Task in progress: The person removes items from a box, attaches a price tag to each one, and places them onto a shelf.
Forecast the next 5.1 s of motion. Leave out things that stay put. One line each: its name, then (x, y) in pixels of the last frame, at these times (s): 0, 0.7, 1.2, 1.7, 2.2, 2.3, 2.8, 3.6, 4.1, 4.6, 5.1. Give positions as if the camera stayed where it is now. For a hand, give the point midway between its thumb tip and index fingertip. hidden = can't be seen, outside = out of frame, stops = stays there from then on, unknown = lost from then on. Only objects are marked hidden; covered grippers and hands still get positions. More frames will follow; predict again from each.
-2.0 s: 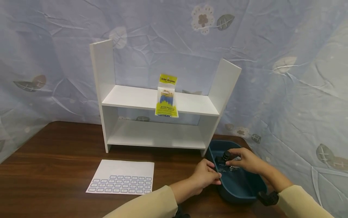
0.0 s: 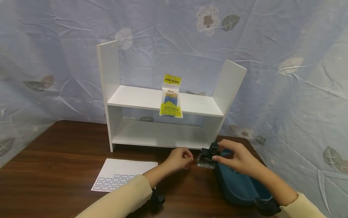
black-capped glass ink bottle: (208, 157) (186, 171) (176, 174) (171, 176) stops
white sheet of price labels: (125, 174) (125, 174) (125, 174) (125, 174) (128, 176) (128, 177) (128, 176) (130, 176) (127, 171) (133, 157) (148, 149)
left hand: (192, 159) (168, 156) (150, 161) (138, 162) (133, 164) (133, 164) (132, 163) (132, 161) (130, 153) (133, 140) (145, 134)
right hand: (212, 153) (190, 165) (177, 169) (172, 171) (171, 171) (171, 171) (170, 171) (170, 172) (170, 171) (176, 154) (180, 143)

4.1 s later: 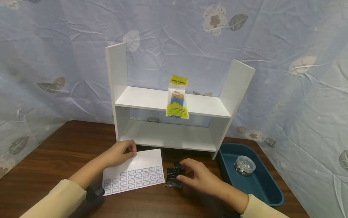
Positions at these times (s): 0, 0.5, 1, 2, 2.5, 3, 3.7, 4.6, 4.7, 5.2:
white sheet of price labels: (134, 171) (139, 157) (154, 150) (171, 144) (177, 138) (179, 135) (178, 137) stops
left hand: (136, 153) (140, 140) (151, 134) (159, 131) (156, 130) (162, 136) (165, 139) (168, 141) stops
right hand: (176, 172) (182, 156) (186, 144) (188, 140) (194, 136) (196, 135) (198, 135) (186, 138) (184, 139) (179, 141)

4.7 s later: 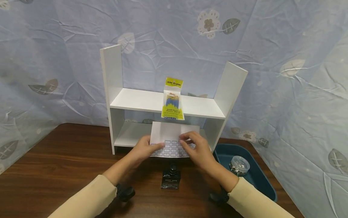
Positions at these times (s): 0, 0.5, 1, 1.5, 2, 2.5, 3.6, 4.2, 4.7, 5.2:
white sheet of price labels: (175, 140) (174, 139) (174, 141) (174, 140) (174, 140) (173, 139) (164, 143) (149, 156) (142, 165) (140, 167)
left hand: (164, 142) (166, 142) (166, 143) (167, 142) (168, 141) (166, 139) (155, 141) (137, 153) (128, 165) (119, 163)
right hand: (179, 140) (175, 142) (173, 143) (173, 143) (174, 143) (174, 144) (178, 144) (182, 144) (182, 145) (184, 147)

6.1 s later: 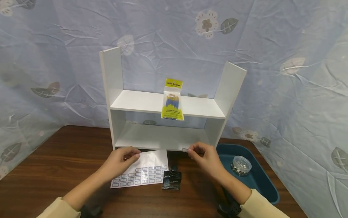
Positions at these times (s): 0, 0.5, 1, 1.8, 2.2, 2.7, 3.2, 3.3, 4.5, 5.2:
small blue-bordered price sticker: (185, 150) (184, 157) (184, 164) (173, 183) stops
left hand: (140, 154) (163, 167) (169, 171) (170, 173) (171, 173) (171, 174) (171, 179) stops
right hand: (188, 151) (188, 158) (186, 165) (177, 184) (174, 188) (174, 188) (174, 188) (174, 188) (175, 187) (177, 180)

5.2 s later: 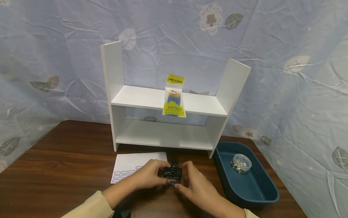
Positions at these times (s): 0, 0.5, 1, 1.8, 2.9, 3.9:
black-capped glass ink bottle: (172, 175) (172, 175) (172, 175) (172, 157) (157, 127) (151, 125)
small blue-bordered price sticker: (172, 182) (171, 181) (172, 181) (172, 164) (156, 133) (151, 131)
left hand: (171, 177) (171, 177) (172, 177) (169, 157) (152, 125) (146, 123)
right hand: (177, 177) (175, 176) (175, 176) (174, 158) (160, 129) (153, 127)

